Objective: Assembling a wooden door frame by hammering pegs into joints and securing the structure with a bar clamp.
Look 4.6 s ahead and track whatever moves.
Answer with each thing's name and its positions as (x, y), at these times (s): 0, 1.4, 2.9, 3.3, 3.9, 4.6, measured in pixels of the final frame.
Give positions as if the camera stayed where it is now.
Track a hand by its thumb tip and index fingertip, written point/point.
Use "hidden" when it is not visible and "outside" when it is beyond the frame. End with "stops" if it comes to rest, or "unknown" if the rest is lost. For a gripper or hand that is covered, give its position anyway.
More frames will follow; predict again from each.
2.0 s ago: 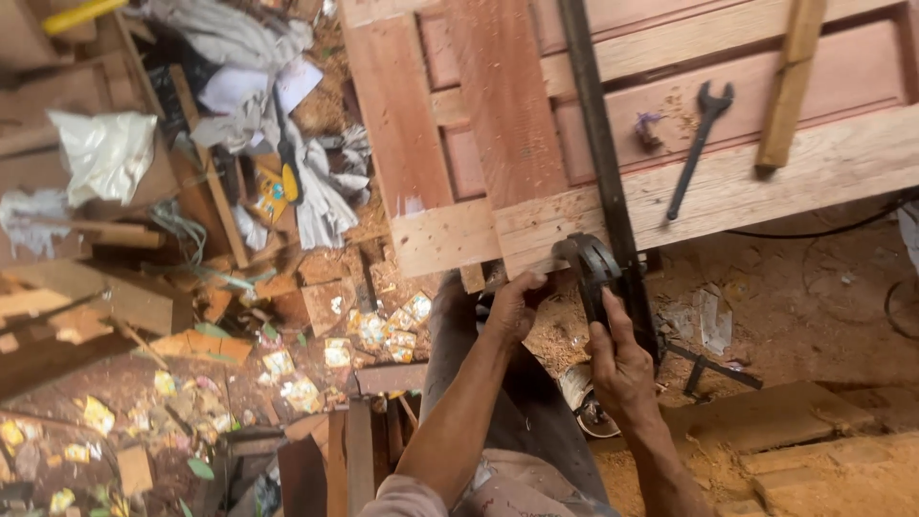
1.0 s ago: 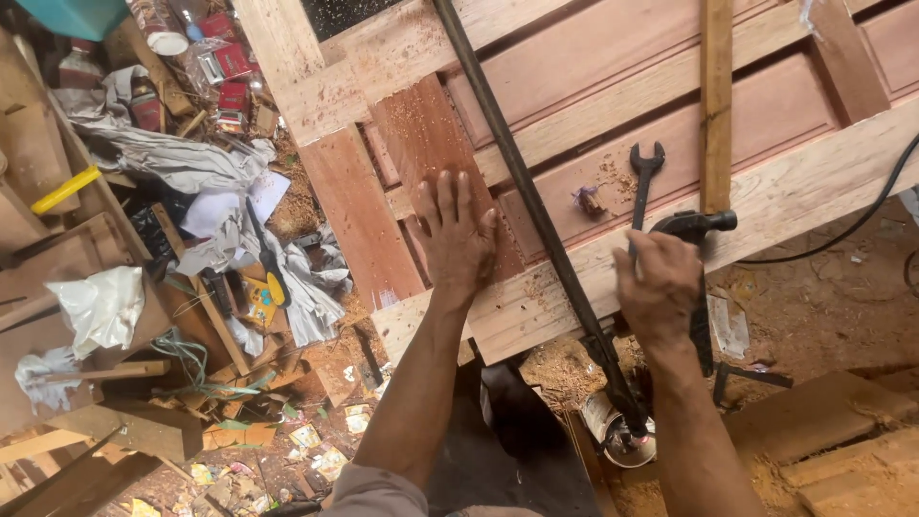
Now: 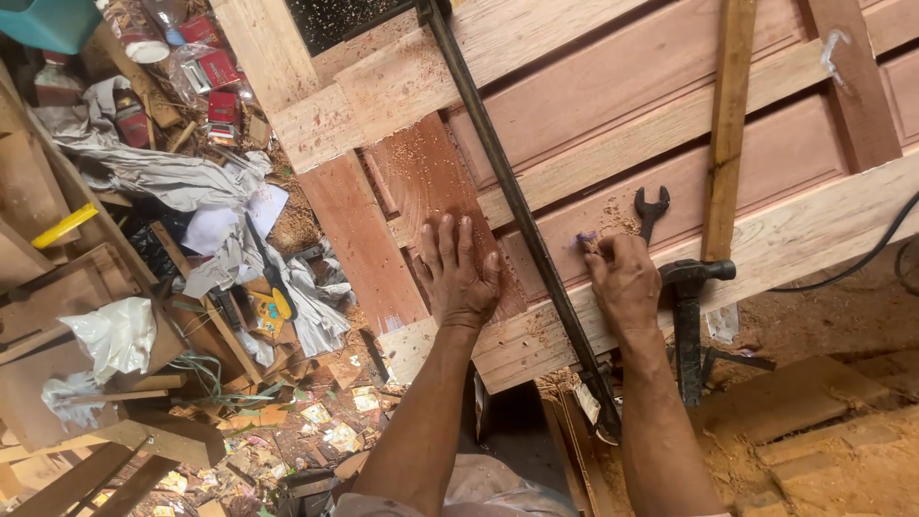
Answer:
black claw hammer: (686, 309) (686, 309) (686, 309) (691, 301) (626, 330) (530, 310)
long yellowish wooden stick: (728, 126) (728, 126) (441, 167) (446, 203) stops
small wooden peg: hidden (577, 318) (434, 314) (472, 303) stops
left hand: (496, 254)/(468, 218) (575, 333)/(580, 300) (427, 313)/(420, 309) (467, 304)/(465, 296) (469, 309)/(473, 302) (470, 306)/(472, 299)
right hand: (592, 260)/(604, 252) (586, 325)/(586, 311) (460, 298)/(490, 269) (673, 338)/(713, 332) (608, 395)/(597, 383) (513, 364)/(515, 338)

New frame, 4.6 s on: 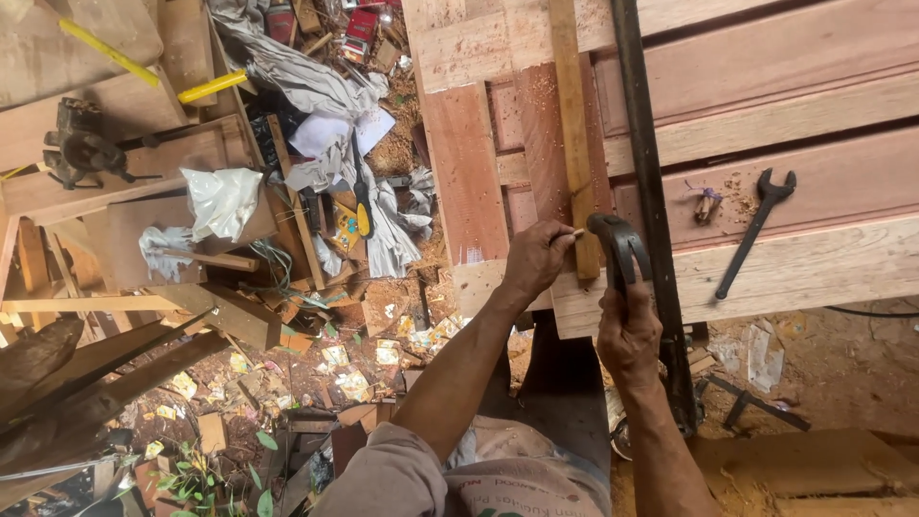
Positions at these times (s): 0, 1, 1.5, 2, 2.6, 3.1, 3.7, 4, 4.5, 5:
black claw hammer: (622, 261) (622, 263) (631, 265) (611, 286) (678, 403) (645, 449) (662, 464) (655, 461) (659, 440) (675, 361)
small wooden peg: (576, 233) (579, 238) (542, 242) (522, 284) (592, 297) (585, 295) (614, 296) (615, 298) (619, 310) (620, 312)
left hand: (574, 235)/(576, 230) (575, 244)/(577, 240) (547, 243)/(550, 234) (524, 287)/(524, 271) (599, 298)/(599, 291) (588, 301)/(586, 294) (619, 301)/(610, 293) (620, 302)/(612, 294) (626, 310)/(615, 302) (620, 312)/(615, 306)
right hand: (614, 290)/(621, 266) (615, 290)/(624, 259) (601, 284)/(607, 275) (588, 306)/(606, 301) (650, 436)/(667, 405) (629, 491)/(654, 455) (649, 504)/(665, 466) (644, 501)/(663, 462) (647, 482)/(662, 442) (671, 417)/(690, 387)

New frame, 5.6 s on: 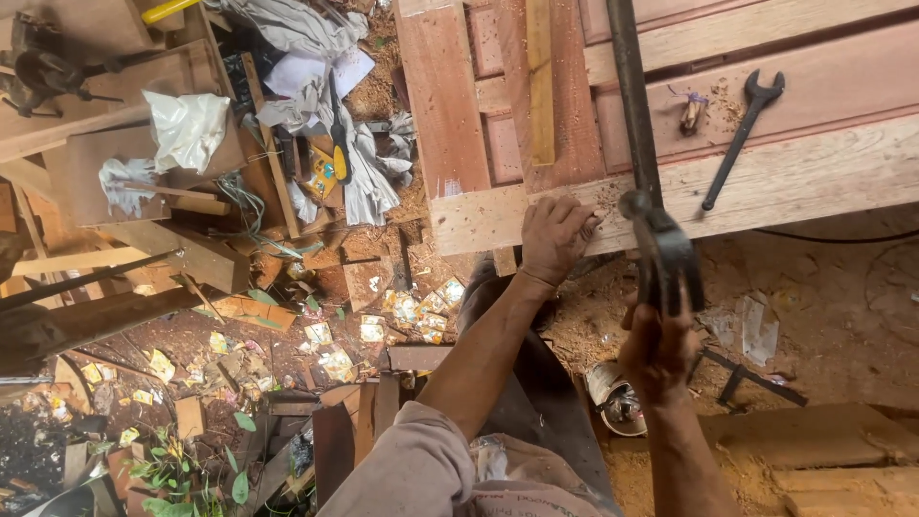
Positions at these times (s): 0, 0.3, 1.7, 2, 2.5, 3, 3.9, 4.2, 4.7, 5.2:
black claw hammer: (662, 261) (678, 228) (763, 312) (616, 229) (606, 234) (664, 262) (767, 221) (822, 150) stops
long yellowish wooden stick: (540, 78) (540, 78) (540, 78) (540, 78) (540, 78) (540, 78) (540, 78) outside outside outside
left hand: (596, 213)/(588, 211) (568, 228)/(523, 195) (556, 249)/(539, 249) (561, 253)/(570, 230) (560, 253)/(567, 225) (560, 249)/(569, 221) (528, 188)/(520, 177) (560, 79)/(535, 44) (585, 42)/(557, 3) (581, 53)/(557, 4)
right hand: (645, 302)/(656, 268) (663, 284)/(674, 246) (696, 352)/(744, 348) (614, 274)/(621, 240) (602, 274)/(605, 248) (629, 291)/(609, 289) (732, 241)/(788, 220) (800, 172)/(831, 158) (681, 119)/(700, 119) (697, 142)/(704, 140)

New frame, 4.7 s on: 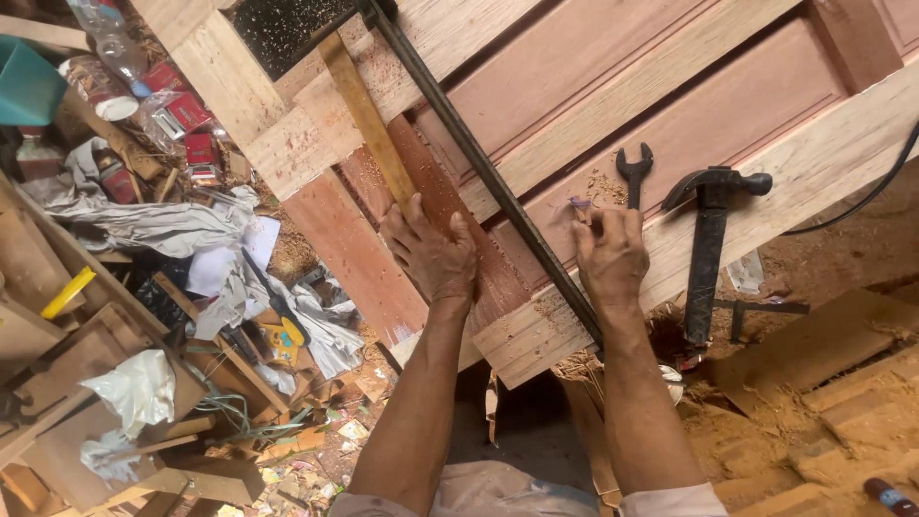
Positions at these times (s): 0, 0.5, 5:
right hand: (576, 227)/(593, 222) (599, 247)/(604, 245) (821, 365)/(821, 359)

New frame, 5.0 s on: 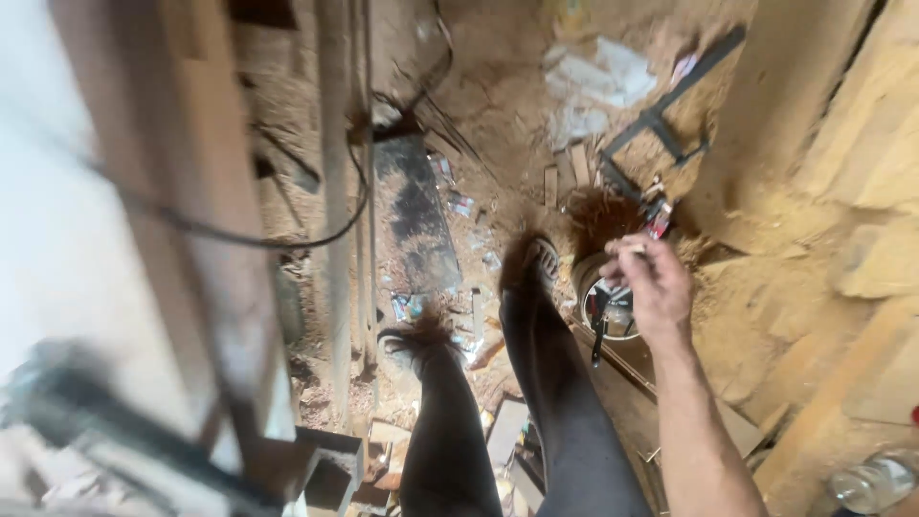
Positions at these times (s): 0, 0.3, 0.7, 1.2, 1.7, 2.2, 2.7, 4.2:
black claw hammer: (122, 431) (122, 431) (122, 431) (122, 431) (122, 431) (122, 431) (122, 431) outside
small wooden peg: (633, 248) (555, 406) outside outside outside outside outside outside
right hand: (627, 254)/(626, 241) (550, 424)/(554, 403) outside outside outside outside outside outside

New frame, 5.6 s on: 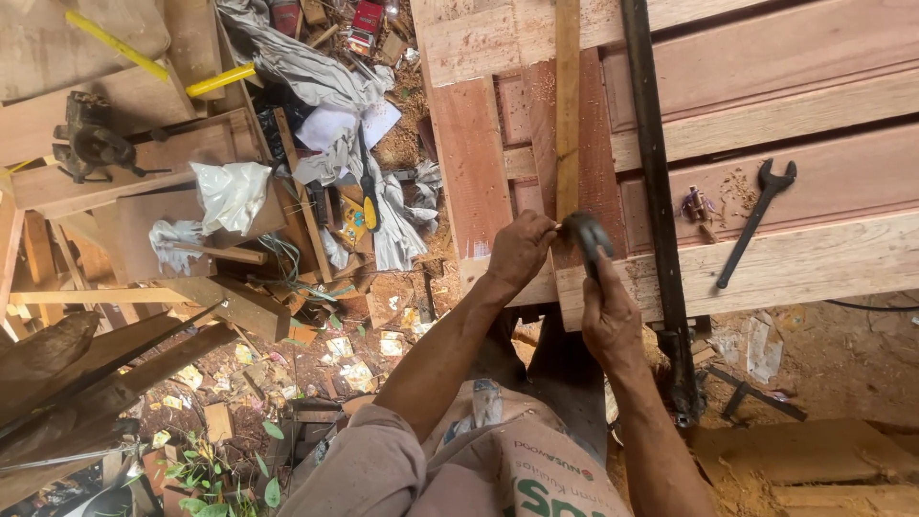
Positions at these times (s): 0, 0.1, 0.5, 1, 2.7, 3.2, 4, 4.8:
black claw hammer: (590, 247) (598, 242) (594, 249) (613, 246) hidden (686, 415) (699, 441) (670, 366)
small wooden peg: (556, 227) (559, 228) (556, 229) (560, 228) hidden (565, 274) (589, 271) (595, 278)
left hand: (557, 232)/(554, 230) (557, 233)/(554, 230) (558, 233)/(555, 227) (556, 234)/(555, 227) (632, 259)/(645, 251) (573, 279)/(573, 270) (595, 276)/(595, 269) (601, 282)/(598, 273)
right hand: (591, 285)/(601, 250) (593, 280)/(603, 247) (588, 282)/(597, 250) (603, 287)/(616, 256) (681, 322)/(683, 298) (658, 431)/(665, 403) (673, 461)/(675, 435) (655, 391)/(667, 356)

